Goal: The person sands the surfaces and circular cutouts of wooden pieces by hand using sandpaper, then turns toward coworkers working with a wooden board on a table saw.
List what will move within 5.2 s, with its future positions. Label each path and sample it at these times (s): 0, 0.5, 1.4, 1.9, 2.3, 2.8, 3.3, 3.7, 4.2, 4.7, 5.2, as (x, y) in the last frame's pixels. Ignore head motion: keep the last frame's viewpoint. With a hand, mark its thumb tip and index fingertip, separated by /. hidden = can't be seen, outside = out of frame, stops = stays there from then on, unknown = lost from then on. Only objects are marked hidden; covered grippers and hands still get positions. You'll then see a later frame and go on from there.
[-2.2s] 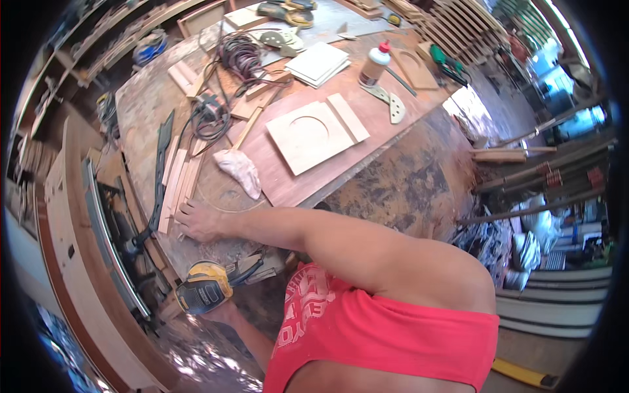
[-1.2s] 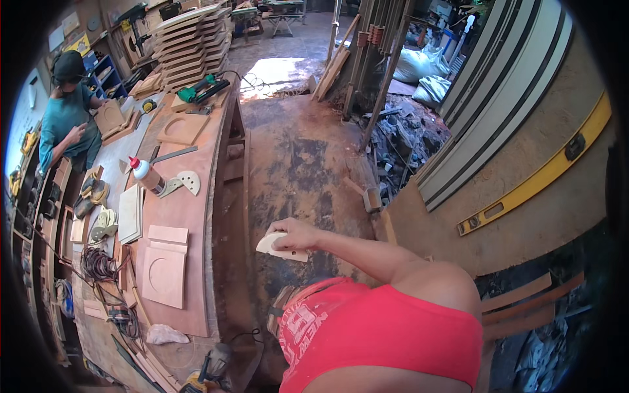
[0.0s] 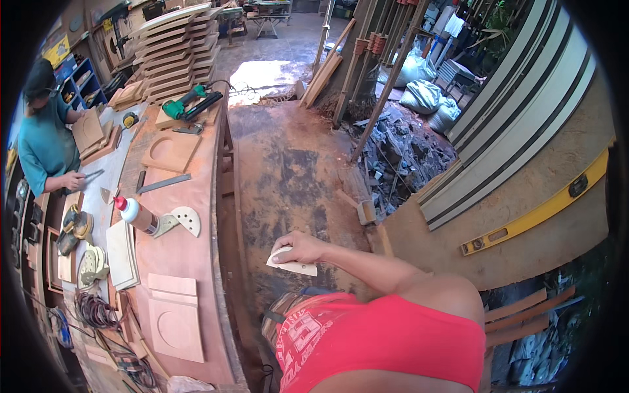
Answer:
wooden board with circular recess and raised ledge: (175, 317) (175, 317) (176, 326) (168, 314) (166, 317) (166, 323) (163, 315) (170, 315) (166, 315) (167, 318) (164, 310)
folded sandpaper disc: (291, 262) (254, 244) (197, 293) (208, 304) (189, 311) (204, 314) (183, 301) (188, 301) (181, 298) (201, 303) (201, 300)
left hand: (194, 347)/(179, 355) (197, 371)/(189, 384) (168, 343)/(160, 350) (144, 310)/(121, 317) (131, 303)/(116, 305) (135, 318)/(126, 320) (132, 310)/(119, 305) (134, 310)/(118, 308) (143, 324)/(115, 316) (144, 324)/(116, 320) (145, 312)/(116, 305)
right hand: (276, 260)/(277, 257) (241, 240)/(241, 238) (187, 293)/(190, 288) (197, 304)/(199, 295) (183, 309)/(183, 304) (192, 312)/(190, 304) (181, 303)/(178, 296) (188, 304)/(179, 294) (181, 300)/(185, 293) (188, 302)/(192, 294) (190, 301)/(196, 294)

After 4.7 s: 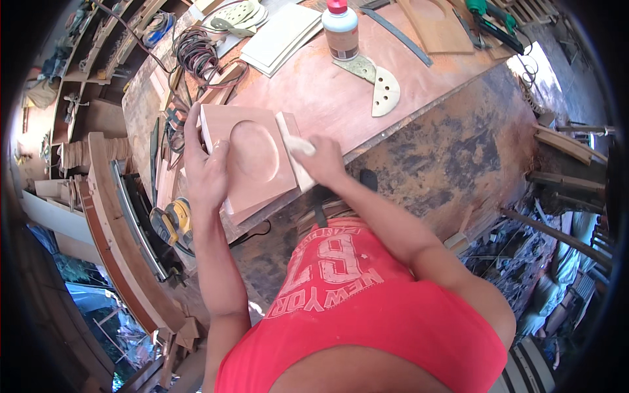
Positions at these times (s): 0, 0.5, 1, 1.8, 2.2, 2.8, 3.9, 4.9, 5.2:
wooden board with circular recess and raised ledge: (254, 157) (259, 152) (266, 144) (260, 147) (262, 146) (263, 145) (252, 148) (249, 147) (244, 148)
folded sandpaper disc: (301, 157) (305, 157) (291, 111) (305, 114) (306, 127) (311, 160) (307, 155) (303, 172) (300, 175)
left hand: (222, 137)/(197, 103) (236, 133)/(212, 93) (245, 123)/(221, 82) (236, 127)/(213, 84) (239, 126)/(216, 85) (240, 127)/(217, 83) (226, 133)/(195, 92) (223, 128)/(188, 97) (218, 132)/(183, 105)
right hand: (292, 144)/(304, 140) (295, 148)/(307, 145) (287, 99)/(300, 98) (302, 132)/(288, 119) (306, 147)/(293, 130) (305, 166)/(293, 151) (310, 166)/(290, 151) (310, 170)/(289, 161) (311, 180)/(286, 174)

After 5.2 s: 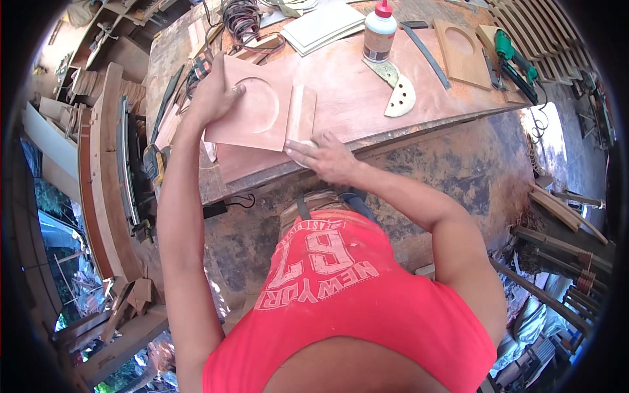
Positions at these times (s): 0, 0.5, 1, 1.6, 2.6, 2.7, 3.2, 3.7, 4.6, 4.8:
wooden board with circular recess and raised ledge: (260, 107) (257, 109) (258, 108) (258, 110) (260, 110) (261, 110) (267, 105) (259, 111) (279, 139) (278, 138)
folded sandpaper disc: (303, 150) (301, 140) (309, 101) (307, 101) (307, 117) (307, 126) (311, 145) (308, 153) (302, 152) (302, 140)
left hand: (243, 84)/(221, 50) (238, 87)/(216, 53) (239, 88)/(217, 54) (239, 92)/(217, 59) (241, 93)/(228, 59) (242, 91)/(231, 59) (250, 85)/(233, 56) (234, 97)/(219, 70) (250, 140)/(229, 131) (251, 139)/(227, 132)
right hand: (311, 158)/(291, 145) (313, 149)/(292, 134) (312, 124)/(299, 105) (307, 117)/(297, 97) (316, 127)/(301, 109) (317, 135)/(299, 118) (322, 152)/(301, 136) (325, 163)/(303, 150) (300, 158)/(300, 132) (302, 154)/(305, 137)

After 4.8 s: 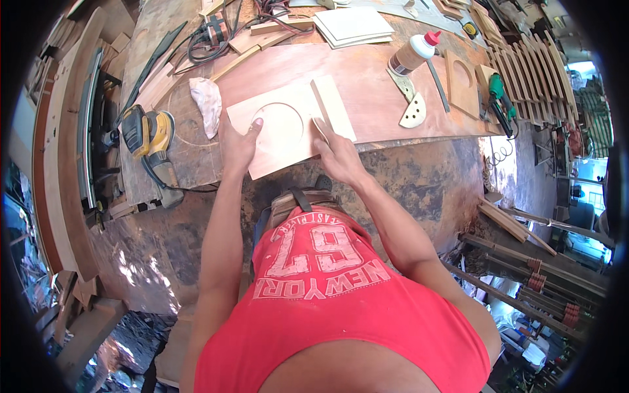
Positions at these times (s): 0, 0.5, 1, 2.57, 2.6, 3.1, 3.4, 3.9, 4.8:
wooden board with circular recess and raised ledge: (289, 125) (287, 124) (352, 97) (354, 104) (354, 105) (348, 109) (347, 108) (353, 106) (350, 117)
folded sandpaper disc: (319, 132) (328, 134) (348, 141) (357, 135) (359, 134) (349, 141) (346, 146) (340, 151) (341, 150)
left hand: (261, 120)/(228, 106) (261, 117)/(239, 102) (353, 89)/(343, 58) (395, 67)/(377, 43) (394, 68)/(377, 44) (395, 78)/(381, 59) (395, 77)/(381, 59) (392, 75)/(384, 52) (398, 84)/(391, 57)
right hand: (321, 146)/(321, 129) (335, 149)/(325, 118) (349, 157)/(336, 139) (358, 103)/(355, 113) (362, 99)/(358, 112) (359, 102)/(358, 116) (349, 110)/(350, 120) (343, 116)/(336, 122) (345, 115)/(335, 122)

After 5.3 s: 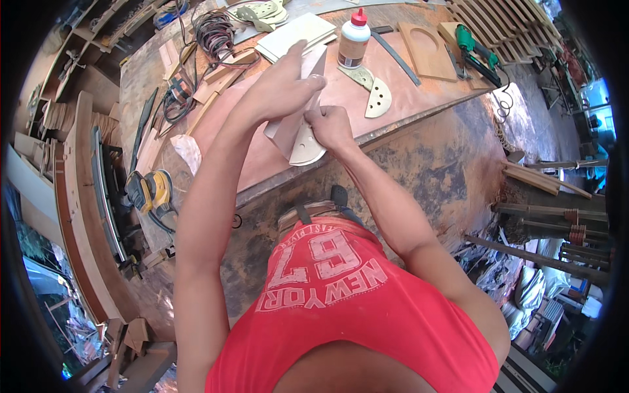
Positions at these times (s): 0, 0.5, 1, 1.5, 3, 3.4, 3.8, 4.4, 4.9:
wooden board with circular recess and raised ledge: (297, 113) (295, 94) (288, 136) (285, 142) (275, 130) (275, 141) (302, 132) (299, 120) (305, 117)
folded sandpaper disc: (307, 145) (306, 156) (292, 174) (297, 165) (306, 151) (309, 178) (311, 190) (307, 180) (307, 168)
left hand: (318, 79)/(299, 47) (288, 124)/(275, 105) (298, 118)/(278, 120) (299, 116)/(276, 119) (270, 169)/(262, 156) (270, 148)/(260, 117) (315, 155)/(297, 112) (310, 119)/(296, 104) (327, 97)/(302, 94)
right hand: (308, 115)/(312, 121) (298, 123)/(301, 132) (288, 148)/(287, 151) (301, 134)/(306, 143) (300, 128)/(307, 134) (297, 150)/(294, 158) (299, 157)/(300, 161) (303, 145)/(306, 153) (309, 139)/(313, 145)

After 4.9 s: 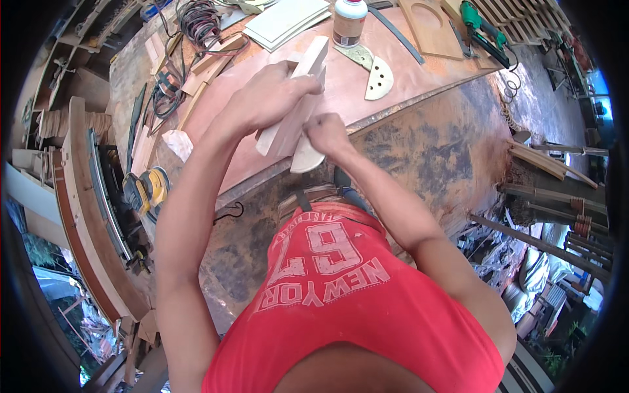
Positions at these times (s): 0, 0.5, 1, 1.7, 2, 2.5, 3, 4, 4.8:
wooden board with circular recess and raised ledge: (297, 106) (299, 105) (302, 107) (303, 103) (299, 104) (305, 96) (297, 96) (298, 95) (296, 88)
folded sandpaper disc: (306, 155) (310, 151) (312, 151) (294, 154) (294, 154) (308, 154) (294, 172) (297, 156) (305, 153)
left hand: (319, 84)/(293, 80) (324, 84)/(304, 79) (325, 83)/(314, 80) (322, 77)/(311, 76) (318, 77)/(307, 74) (314, 150)/(297, 114) (302, 96)/(286, 97) (312, 80)/(289, 89) (307, 72)/(284, 85)
right hand: (306, 124)/(311, 130) (313, 114)/(318, 121) (312, 125)/(312, 131) (298, 132)/(296, 130) (301, 125)/(307, 123) (305, 128)/(308, 126) (284, 143)/(282, 149) (306, 120)/(311, 123) (306, 110)/(314, 116)

